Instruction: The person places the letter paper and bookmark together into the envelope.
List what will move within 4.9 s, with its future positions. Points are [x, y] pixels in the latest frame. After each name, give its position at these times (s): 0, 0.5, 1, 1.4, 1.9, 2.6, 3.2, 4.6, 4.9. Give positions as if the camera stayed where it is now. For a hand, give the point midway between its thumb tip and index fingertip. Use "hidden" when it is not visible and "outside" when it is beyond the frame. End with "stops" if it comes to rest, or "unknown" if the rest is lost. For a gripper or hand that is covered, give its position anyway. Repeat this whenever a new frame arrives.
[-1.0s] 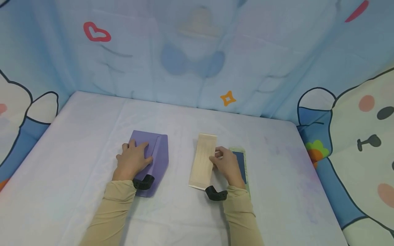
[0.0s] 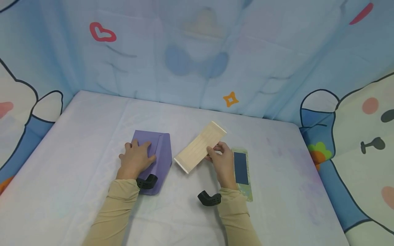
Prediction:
folded beige letter paper: [200, 148] [195, 147] [186, 150] [176, 154] [170, 160] [166, 164] [163, 165] stops
right hand: [221, 144] [215, 144] [205, 147] [197, 150] [189, 154] [188, 153] [186, 156] [183, 154] [186, 144]

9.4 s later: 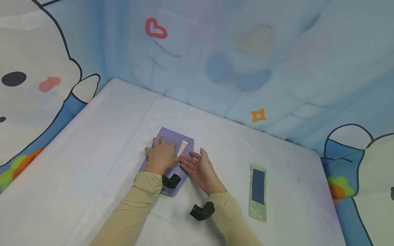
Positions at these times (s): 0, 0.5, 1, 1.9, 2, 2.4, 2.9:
right hand: [206, 149] [208, 139] [209, 133] [204, 136] [204, 136] [203, 137] [200, 147]

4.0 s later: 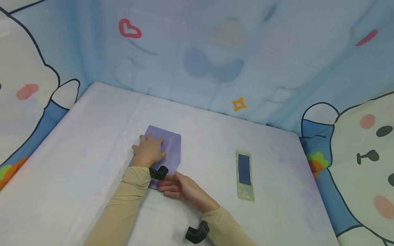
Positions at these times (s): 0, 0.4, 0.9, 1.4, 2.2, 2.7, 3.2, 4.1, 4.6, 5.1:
green and navy bookmark: [244, 176] [244, 176] [244, 176] [244, 176] [245, 175] [245, 175] [244, 175] [232, 176] [224, 175] [219, 173]
right hand: [180, 173] [190, 177] [225, 170] [257, 167] [261, 170] [259, 169] [258, 168] [251, 167] [245, 163] [242, 161]

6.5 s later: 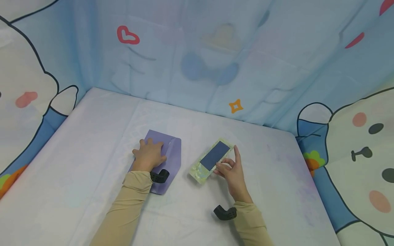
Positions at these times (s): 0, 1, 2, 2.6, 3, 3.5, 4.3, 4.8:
green and navy bookmark: [211, 161] [194, 160] [180, 163] [175, 165] [171, 167] [169, 168] stops
right hand: [237, 154] [219, 156] [204, 156] [199, 157] [195, 158] [192, 159] [189, 159] [188, 157]

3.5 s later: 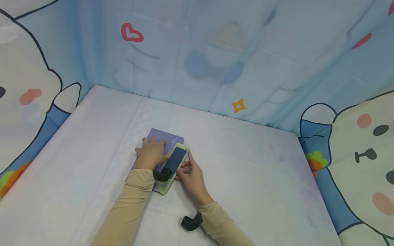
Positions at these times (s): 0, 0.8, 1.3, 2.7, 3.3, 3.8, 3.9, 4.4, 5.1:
right hand: [194, 159] [191, 158] [190, 157] [197, 141] [195, 140] [194, 142] [193, 143] [191, 152] [189, 163]

